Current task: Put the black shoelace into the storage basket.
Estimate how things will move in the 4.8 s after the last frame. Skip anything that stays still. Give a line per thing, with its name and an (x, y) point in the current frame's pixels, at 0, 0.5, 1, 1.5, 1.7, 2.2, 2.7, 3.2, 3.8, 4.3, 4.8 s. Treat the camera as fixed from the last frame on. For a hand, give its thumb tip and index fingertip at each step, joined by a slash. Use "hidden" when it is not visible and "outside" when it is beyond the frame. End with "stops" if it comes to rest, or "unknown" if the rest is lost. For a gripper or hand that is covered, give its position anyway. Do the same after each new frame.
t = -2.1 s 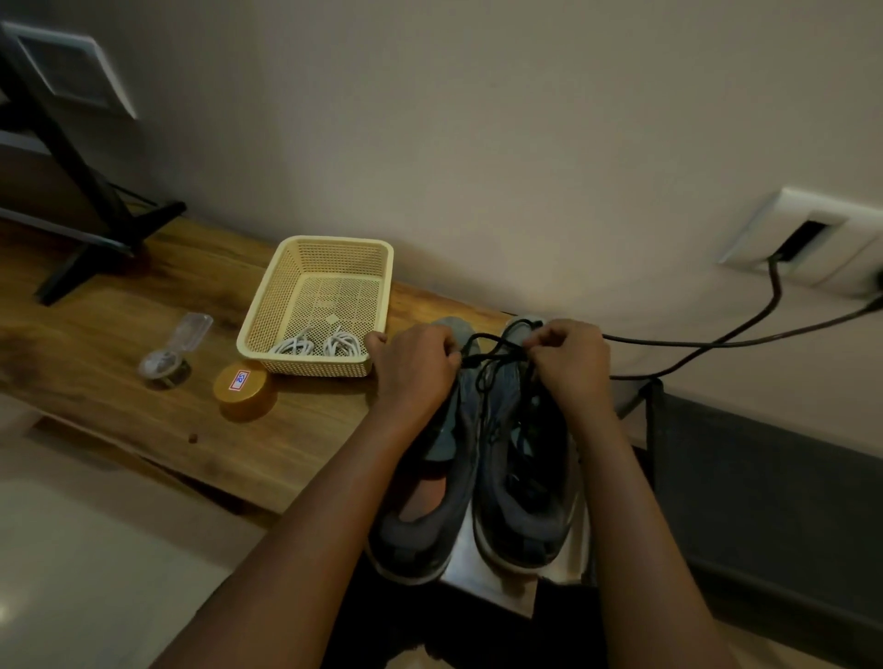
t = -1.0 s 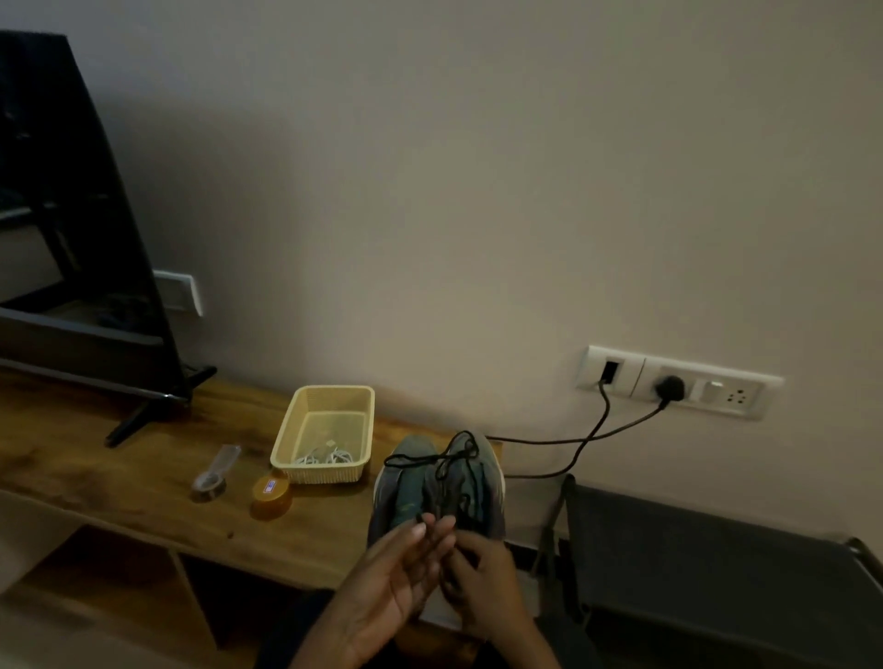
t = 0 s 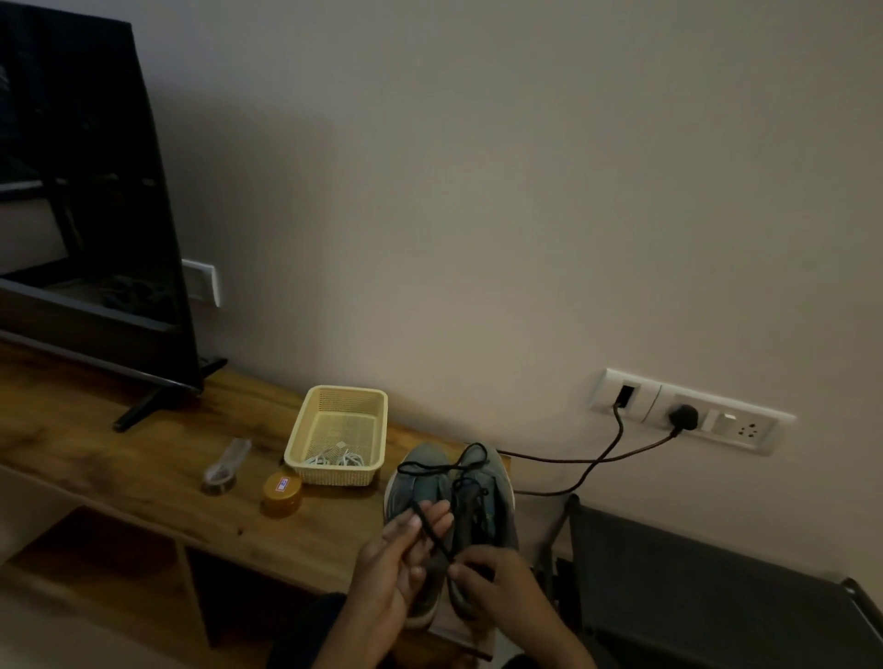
black shoelace: (444, 499) (452, 524) (426, 531) (423, 526) (405, 532) (435, 533) (439, 536) (393, 526) (422, 528) (458, 545) (431, 535)
left hand: (424, 526)/(435, 510) (445, 542)/(460, 537) (416, 526)/(428, 515) (417, 526)/(435, 515) (404, 524)/(417, 511) (429, 534)/(450, 524) (442, 542)/(458, 539) (392, 521)/(402, 506) (415, 528)/(434, 516) (451, 553)/(470, 541) (427, 538)/(441, 523)
right hand: (449, 568)/(445, 580) (445, 484)/(436, 485) (445, 569)/(438, 590) (440, 546)/(434, 568) (433, 591)/(443, 618) (445, 526)/(440, 553) (437, 501)/(440, 521) (461, 581)/(462, 607) (446, 562)/(445, 584) (446, 498)/(446, 516) (451, 576)/(430, 584)

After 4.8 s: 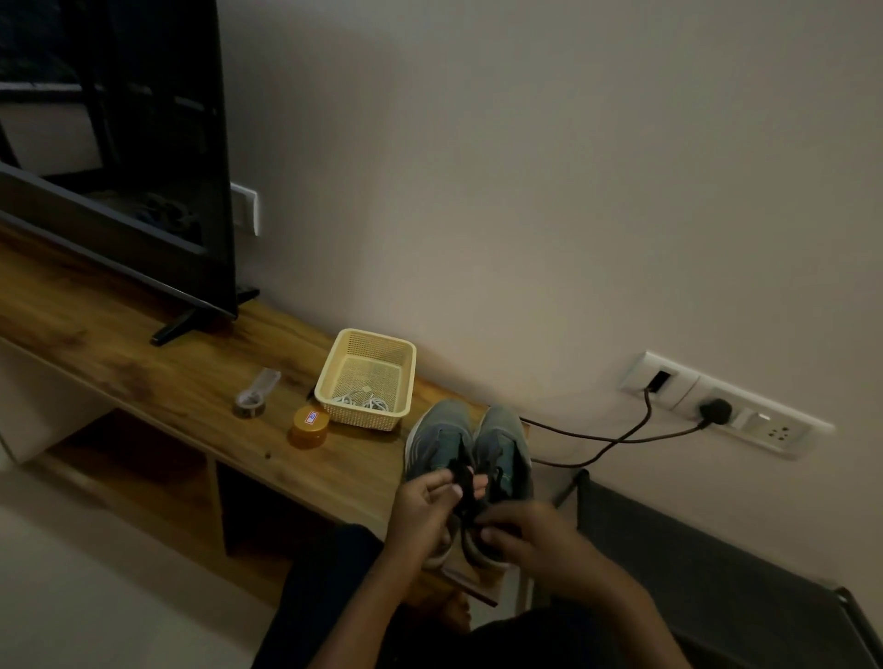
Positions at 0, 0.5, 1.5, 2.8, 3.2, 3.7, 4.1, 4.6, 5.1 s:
black shoelace: (464, 486) (458, 493) (431, 484) (418, 427) (397, 363) (386, 369) (397, 370) stops
black shoelace: (500, 480) (500, 480) (500, 480) (500, 480) (500, 480) (500, 480) (500, 480) (515, 462) (519, 465)
left hand: (458, 489)/(472, 476) (455, 489)/(476, 484) (424, 459)/(418, 492) (365, 409)/(395, 420) (349, 374)/(361, 370) (349, 370)/(363, 367) (398, 371)/(411, 374) (508, 458)/(511, 451) (523, 447)/(519, 447)
right hand: (483, 527)/(460, 531) (479, 516)/(469, 514) (439, 511)/(438, 510) (423, 428)/(415, 438) (402, 360)/(404, 368) (384, 367)/(391, 364) (435, 380)/(435, 382) (507, 425)/(505, 441) (524, 422)/(518, 429)

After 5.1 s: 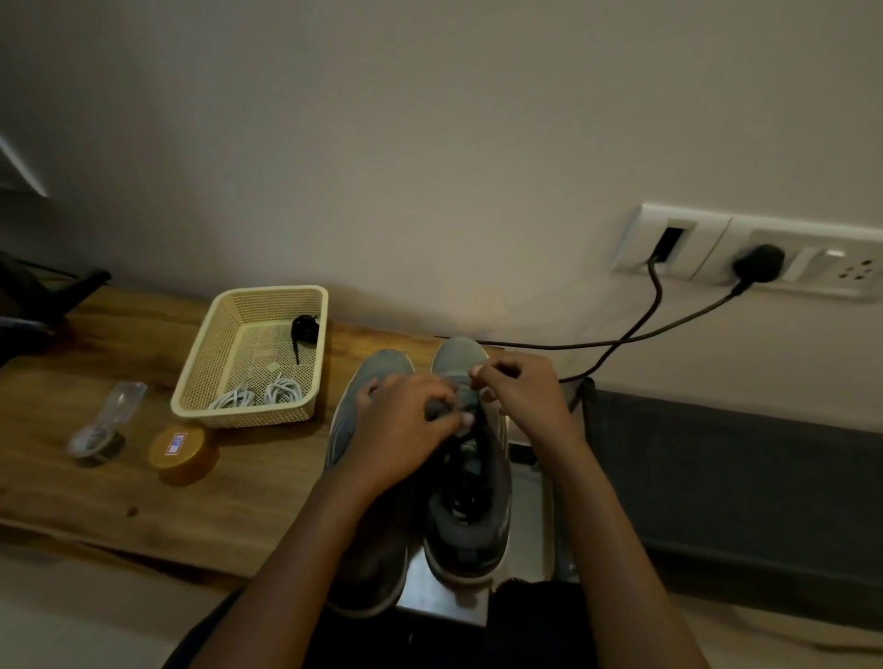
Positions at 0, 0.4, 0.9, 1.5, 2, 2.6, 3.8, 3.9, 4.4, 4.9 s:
black shoelace: (465, 448) (461, 392) (387, 331) (419, 365) (412, 353) (409, 387) (380, 343) (366, 346) (428, 386) (367, 337)
left hand: (474, 409)/(469, 409) (410, 353)/(418, 361) (338, 326)/(349, 313) (369, 335)/(384, 319) (413, 373)/(431, 365) (414, 377)/(425, 374) (380, 341)/(395, 328) (370, 344)/(383, 331) (427, 379)/(446, 374) (367, 335)/(379, 320)
right hand: (474, 365)/(468, 378) (459, 358)/(449, 349) (487, 342)/(478, 320) (473, 345)/(470, 319) (424, 349)/(416, 329) (423, 354)/(420, 358) (421, 360)/(424, 396) (408, 369)/(410, 406) (452, 332)/(452, 360) (406, 370)/(403, 405)

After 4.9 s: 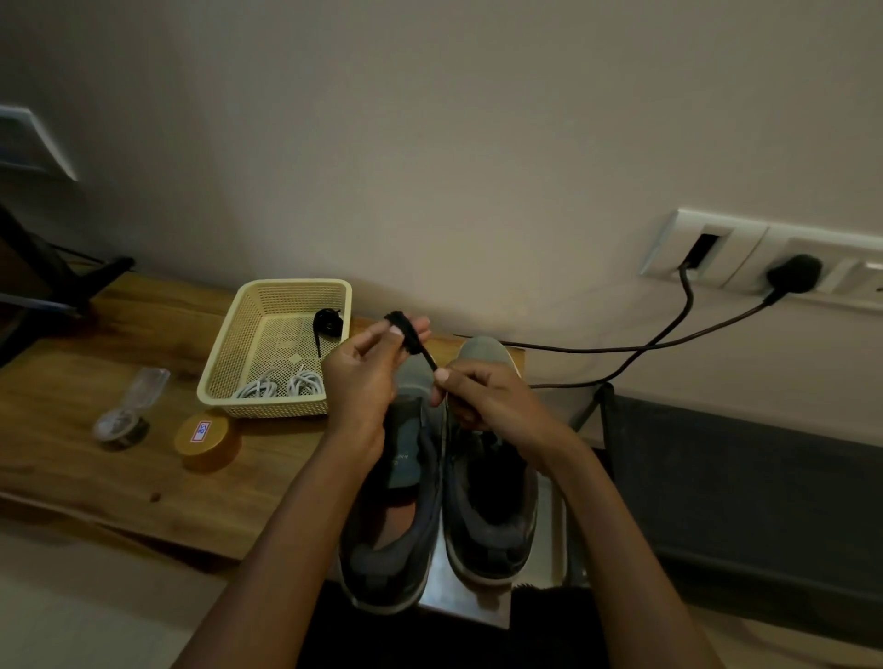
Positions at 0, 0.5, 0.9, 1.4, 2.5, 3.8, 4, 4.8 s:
black shoelace: (407, 332) (449, 391) (361, 330) (461, 387) (402, 335) (364, 335) (442, 381) (381, 342)
left hand: (399, 330)/(412, 316) (448, 384)/(469, 389) (359, 332)/(366, 319) (452, 374)/(475, 375) (395, 333)/(413, 321) (359, 333)/(376, 320) (431, 375)/(449, 369) (378, 338)/(397, 324)
right hand: (438, 367)/(436, 402) (455, 349)/(460, 370) (430, 388)/(419, 409) (471, 344)/(470, 360) (442, 373)/(433, 401) (415, 375)/(401, 392) (457, 337)/(453, 364) (439, 367)/(436, 375)

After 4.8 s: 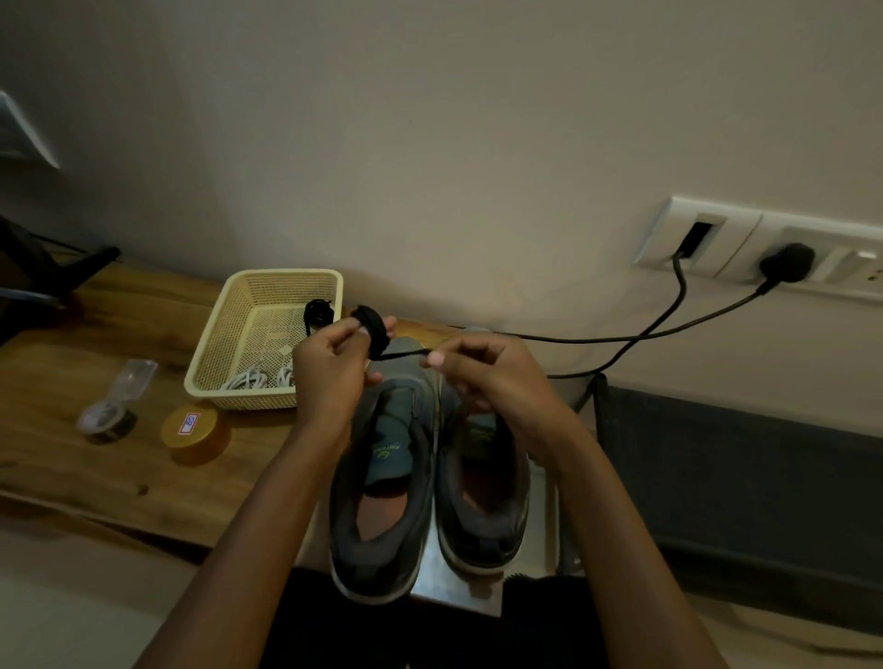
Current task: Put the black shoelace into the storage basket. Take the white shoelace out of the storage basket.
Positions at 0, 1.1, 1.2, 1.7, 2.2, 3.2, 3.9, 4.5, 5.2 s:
black shoelace: (371, 331) (401, 342) (410, 343) (434, 339) (426, 344) (270, 295) (275, 313) stops
white shoelace: (286, 375) (286, 375) (286, 375) (286, 375) (286, 375) (286, 375) (286, 375) (287, 368) (342, 306)
left hand: (368, 327)/(387, 314) (388, 314)/(402, 338) (388, 313)/(404, 342) (412, 309)/(428, 333) (405, 305)/(420, 327) (177, 349)/(180, 339) (181, 342)/(184, 338) (172, 348)/(179, 337) (297, 283)/(320, 280)
right hand: (429, 356)/(426, 364) (414, 343)/(406, 337) (414, 344)/(406, 338) (434, 337)/(424, 333) (420, 338)/(411, 339) (284, 287)/(288, 300) (279, 291)/(292, 293) (294, 371)/(281, 361) (375, 307)/(354, 302)

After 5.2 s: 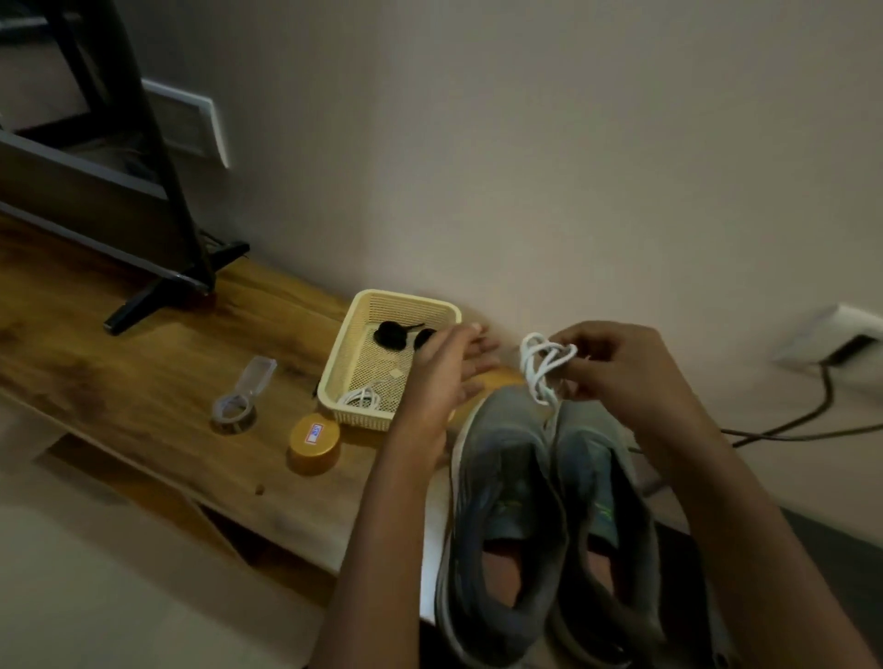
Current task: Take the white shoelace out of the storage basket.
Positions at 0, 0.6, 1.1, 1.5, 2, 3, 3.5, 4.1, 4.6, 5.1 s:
white shoelace: (542, 364) (557, 373) (571, 372) (557, 398) (539, 372) (569, 410) (584, 413) (571, 414) (563, 426) (576, 448)
left hand: (471, 325)/(494, 326) (505, 358)/(507, 354) (463, 343)/(489, 346) (441, 358)/(459, 364) (466, 338)/(449, 334) (525, 351)/(541, 368) (575, 382)/(580, 365) (521, 345)/(527, 346) (510, 340)/(523, 335) (568, 376)/(583, 328)
right hand: (550, 365)/(540, 358) (591, 382)/(586, 379) (672, 396)/(677, 388) (676, 402)/(691, 415) (679, 377)/(660, 387) (594, 384)/(607, 378) (595, 375)/(616, 372) (620, 367)/(641, 360) (641, 359)/(650, 342) (620, 385)/(614, 378)

